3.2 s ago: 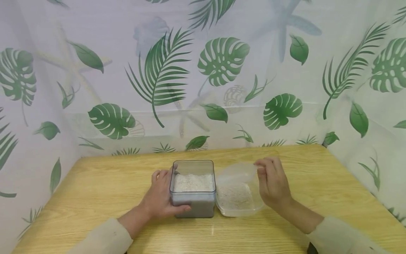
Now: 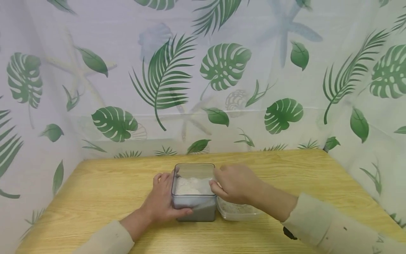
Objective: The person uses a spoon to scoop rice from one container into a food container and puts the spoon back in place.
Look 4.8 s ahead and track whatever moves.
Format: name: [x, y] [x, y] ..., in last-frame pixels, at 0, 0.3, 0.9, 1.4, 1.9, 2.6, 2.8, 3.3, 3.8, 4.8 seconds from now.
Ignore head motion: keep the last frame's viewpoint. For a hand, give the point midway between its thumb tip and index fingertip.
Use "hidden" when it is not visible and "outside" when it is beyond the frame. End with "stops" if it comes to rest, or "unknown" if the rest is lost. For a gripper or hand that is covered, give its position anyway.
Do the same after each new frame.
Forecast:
translucent plastic scoop: [204, 186] [204, 185] [202, 185] [202, 186] [201, 185] [201, 183] [201, 180] [212, 175] [226, 172] [266, 183]
right hand: [223, 178] [222, 179] [223, 180] [224, 180] [226, 181] [229, 179] [231, 176] [242, 172] [256, 170] [292, 180]

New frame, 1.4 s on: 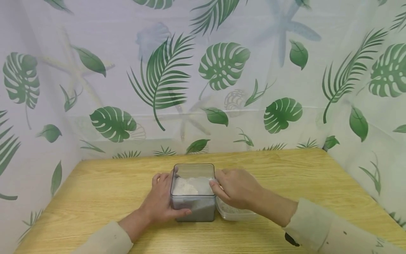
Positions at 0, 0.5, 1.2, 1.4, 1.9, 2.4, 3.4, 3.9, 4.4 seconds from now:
translucent plastic scoop: [201, 186] [200, 185] [200, 183] [200, 180] [211, 175] [225, 172] [265, 183] [270, 189] [269, 192]
right hand: [223, 180] [225, 180] [228, 178] [230, 175] [241, 172] [256, 170] [292, 180] [294, 185] [293, 188]

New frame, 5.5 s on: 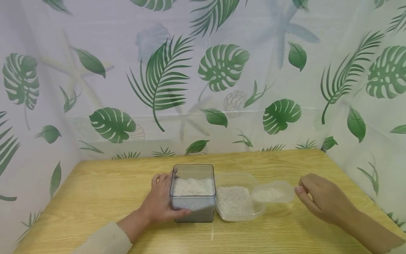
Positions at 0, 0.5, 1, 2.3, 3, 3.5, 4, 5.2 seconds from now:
translucent plastic scoop: [275, 192] [272, 187] [265, 179] [204, 173] [197, 180] [191, 183] [191, 185] [194, 187]
right hand: [297, 185] [294, 181] [283, 175] [226, 169] [216, 171] [210, 176] [213, 178] [215, 183]

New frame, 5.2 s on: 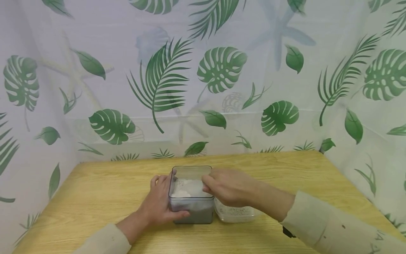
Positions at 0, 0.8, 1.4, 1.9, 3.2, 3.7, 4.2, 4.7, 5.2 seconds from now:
translucent plastic scoop: [193, 188] [193, 187] [196, 184] [207, 172] [258, 184] [259, 187] [254, 176] [220, 163] [198, 175]
right hand: [214, 184] [216, 181] [220, 178] [234, 168] [277, 180] [277, 182] [273, 170] [243, 160] [219, 168]

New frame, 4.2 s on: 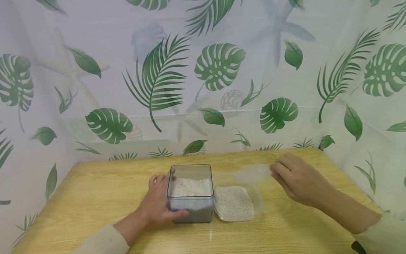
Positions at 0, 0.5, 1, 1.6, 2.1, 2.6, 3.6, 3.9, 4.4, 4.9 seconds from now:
translucent plastic scoop: [253, 174] [218, 161] [196, 174] [188, 182] [182, 185] stops
right hand: [272, 169] [242, 159] [218, 167] [202, 170] [199, 176] stops

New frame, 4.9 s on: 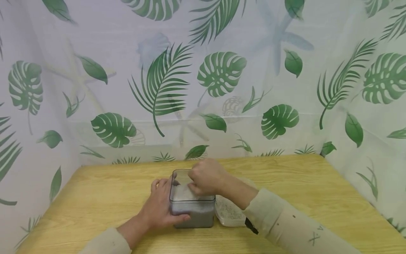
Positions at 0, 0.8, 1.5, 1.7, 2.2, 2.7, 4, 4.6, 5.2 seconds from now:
translucent plastic scoop: [187, 190] [186, 190] [188, 190] [189, 190] [193, 189] [194, 189] [195, 186] [201, 179] [218, 171]
right hand: [202, 179] [202, 178] [204, 179] [205, 178] [211, 177] [212, 177] [219, 175] [227, 170] [244, 166]

